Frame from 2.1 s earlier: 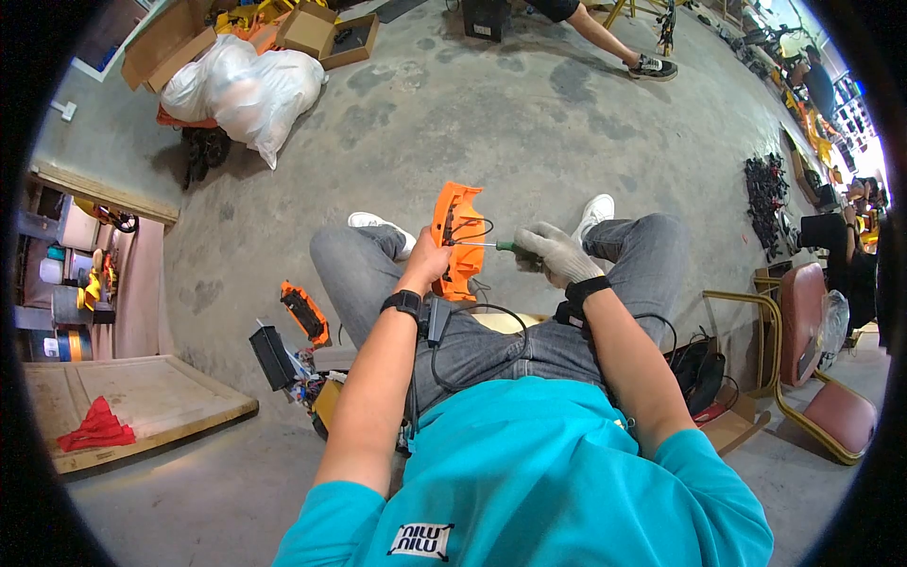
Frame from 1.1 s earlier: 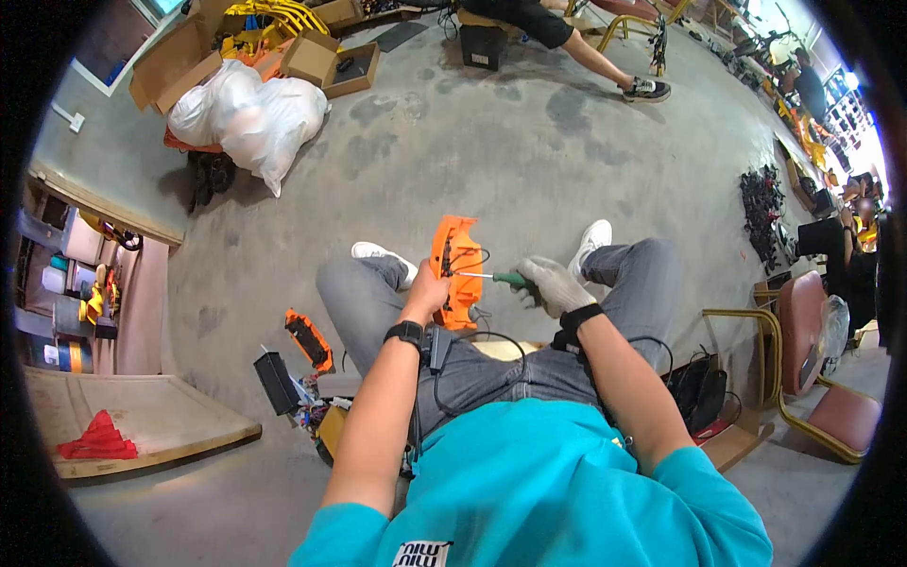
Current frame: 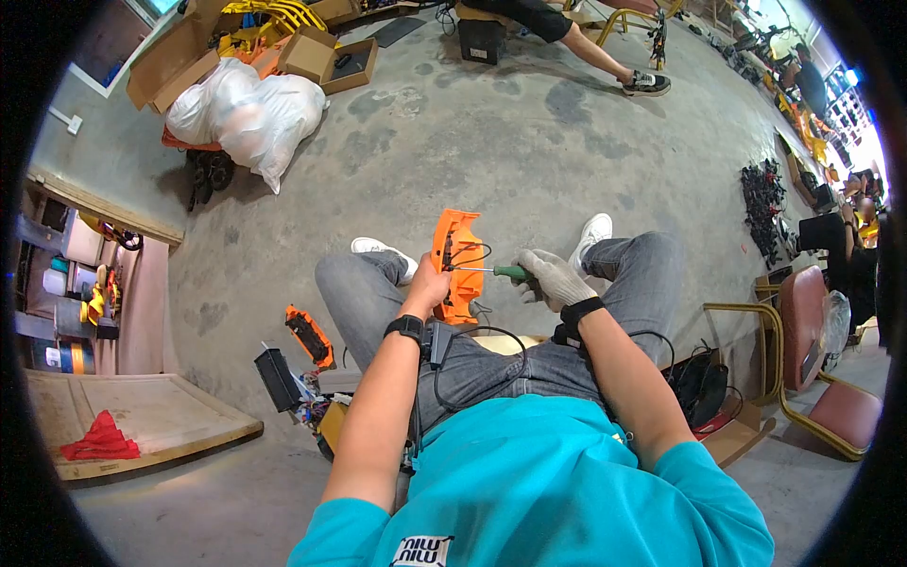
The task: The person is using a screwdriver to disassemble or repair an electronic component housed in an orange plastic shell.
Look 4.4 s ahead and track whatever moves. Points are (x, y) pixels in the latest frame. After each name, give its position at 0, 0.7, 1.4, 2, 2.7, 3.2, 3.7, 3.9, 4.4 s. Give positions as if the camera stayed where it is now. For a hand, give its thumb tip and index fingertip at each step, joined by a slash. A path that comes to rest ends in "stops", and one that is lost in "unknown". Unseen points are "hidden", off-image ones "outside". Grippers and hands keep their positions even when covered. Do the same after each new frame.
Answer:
orange plastic shell with black wired module: (458, 266) (459, 266) (458, 266) (460, 265) (459, 264) (467, 265) (477, 268) (482, 270) (485, 269)
green-handled screwdriver: (502, 271) (502, 267) (502, 268) (486, 281) (511, 266) (508, 256) (488, 267) (487, 271) (493, 264)
left hand: (443, 269)/(438, 253) (445, 268)/(440, 254) (445, 270)/(437, 253) (445, 270)/(440, 253) (446, 268)/(440, 252) (453, 271)/(444, 253) (468, 274)/(460, 256) (470, 272)/(463, 254) (475, 280)/(469, 257)
right hand: (515, 260)/(512, 261) (515, 258)/(513, 256) (517, 259)/(512, 256) (506, 282)/(498, 278) (525, 255)/(520, 265) (506, 276)/(502, 262) (475, 279)/(484, 272) (475, 277)/(484, 272) (482, 275)/(488, 273)

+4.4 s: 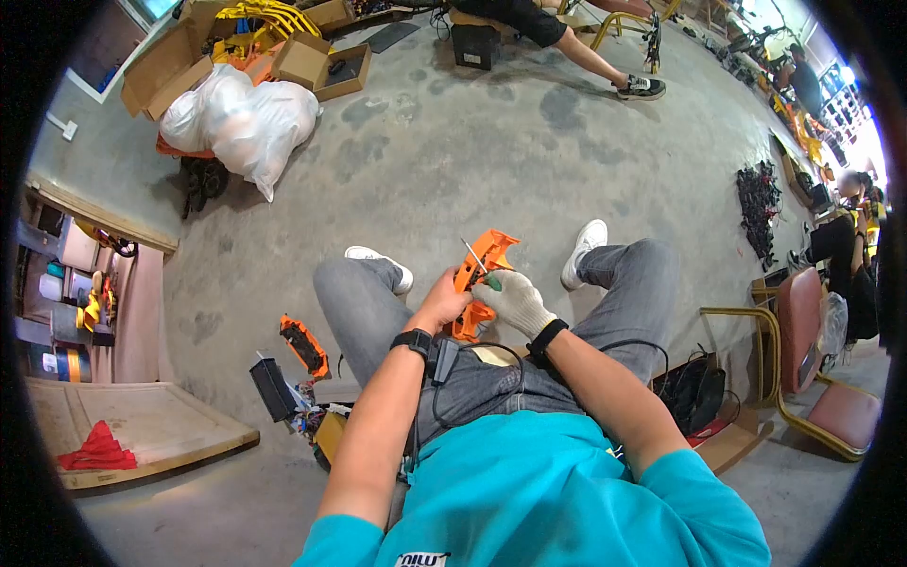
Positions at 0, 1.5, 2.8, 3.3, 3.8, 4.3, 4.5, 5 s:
orange plastic shell with black wired module: (479, 281) (479, 289) (460, 282) (454, 283) (454, 282) (458, 273) (457, 262) (464, 255)
green-handled screwdriver: (488, 276) (492, 277) (500, 273) (512, 269) (517, 265) stops
right hand: (476, 288)/(483, 285) (482, 292)/(484, 289) (488, 285)/(492, 287) (501, 281)/(505, 285) (506, 273)/(508, 281) (508, 267)/(509, 278) (507, 267)/(508, 275) (509, 266)/(515, 268)

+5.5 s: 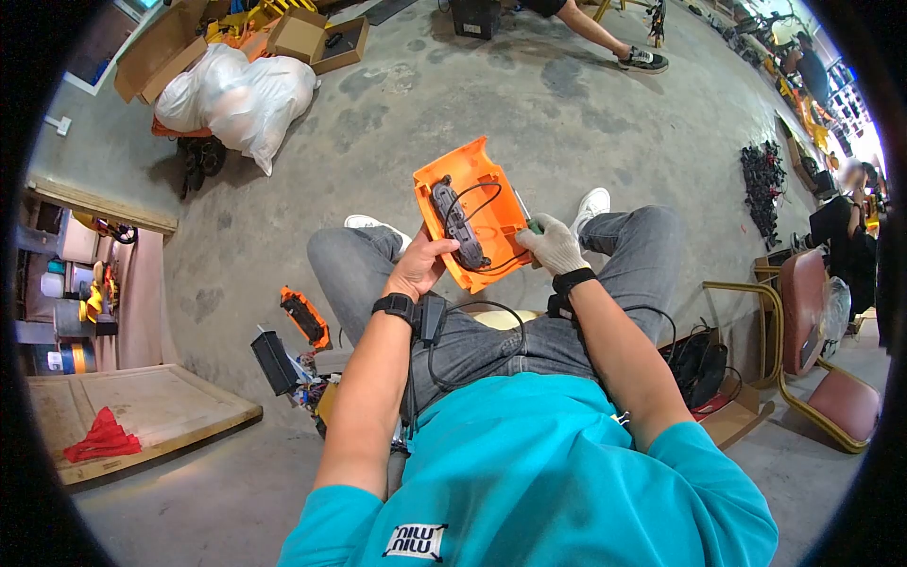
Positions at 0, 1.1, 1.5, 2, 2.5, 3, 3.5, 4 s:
orange plastic shell with black wired module: (472, 215) (491, 240) (493, 243) (463, 223) stops
green-handled screwdriver: (531, 224) (547, 214) (550, 210) (547, 205) (490, 245) (489, 240) stops
left hand: (454, 239)/(457, 212) (453, 235)/(469, 233) (470, 260)/(474, 242) (450, 241)/(447, 226) (445, 236)/(440, 226) (440, 236)/(435, 227) stops
right hand: (518, 232)/(524, 231) (540, 220)/(541, 208) (543, 218)/(544, 206) (538, 214)/(547, 192) (497, 255)/(491, 239) (497, 247)/(492, 231) (501, 247)/(496, 227) (503, 242)/(503, 218)

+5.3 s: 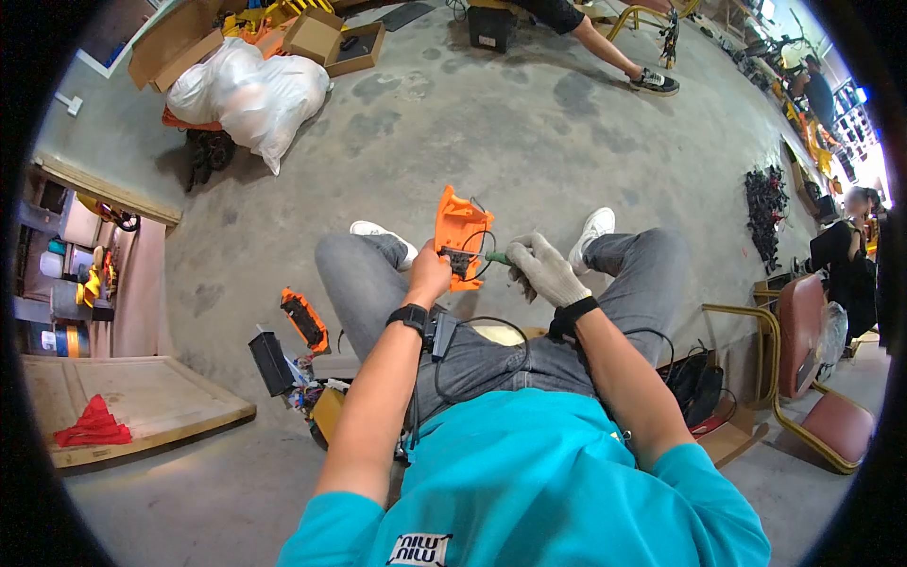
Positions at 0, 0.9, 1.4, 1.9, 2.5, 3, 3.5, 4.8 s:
right hand: (513, 247)/(516, 244) (513, 249)/(508, 250) (510, 253)/(507, 252) (507, 258)/(508, 246) (510, 258)/(511, 236) (506, 257)/(510, 252) (488, 281)/(485, 262) (495, 264)/(491, 279)

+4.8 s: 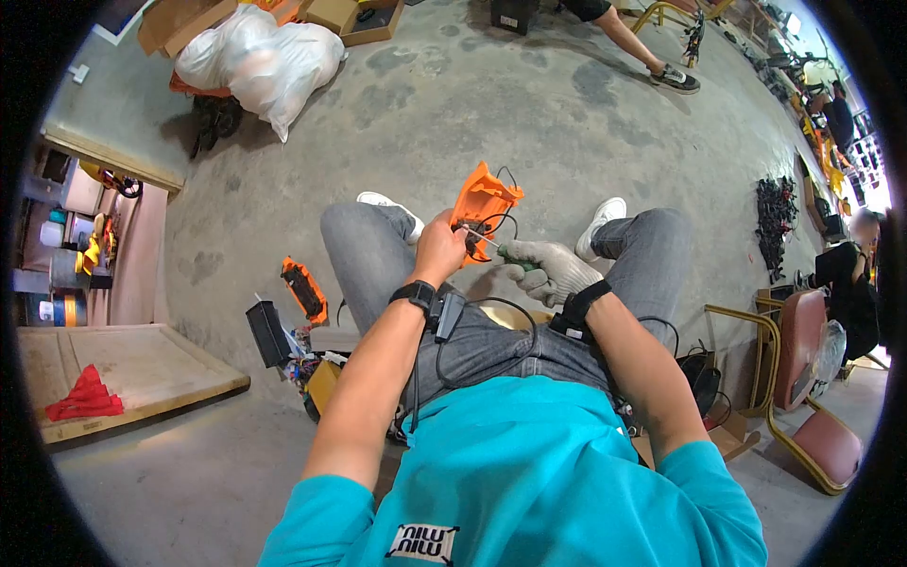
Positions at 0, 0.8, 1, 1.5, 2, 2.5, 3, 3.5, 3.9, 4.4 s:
green-handled screwdriver: (506, 252) (509, 251) (505, 254) (508, 241) (506, 243) (511, 243) (510, 238) stops
right hand: (511, 243)/(505, 258) (521, 233)/(511, 252) (507, 250)/(507, 270) (520, 223)/(515, 240) (515, 238)/(519, 240) (530, 225)/(526, 242) (528, 226)/(532, 225) stops

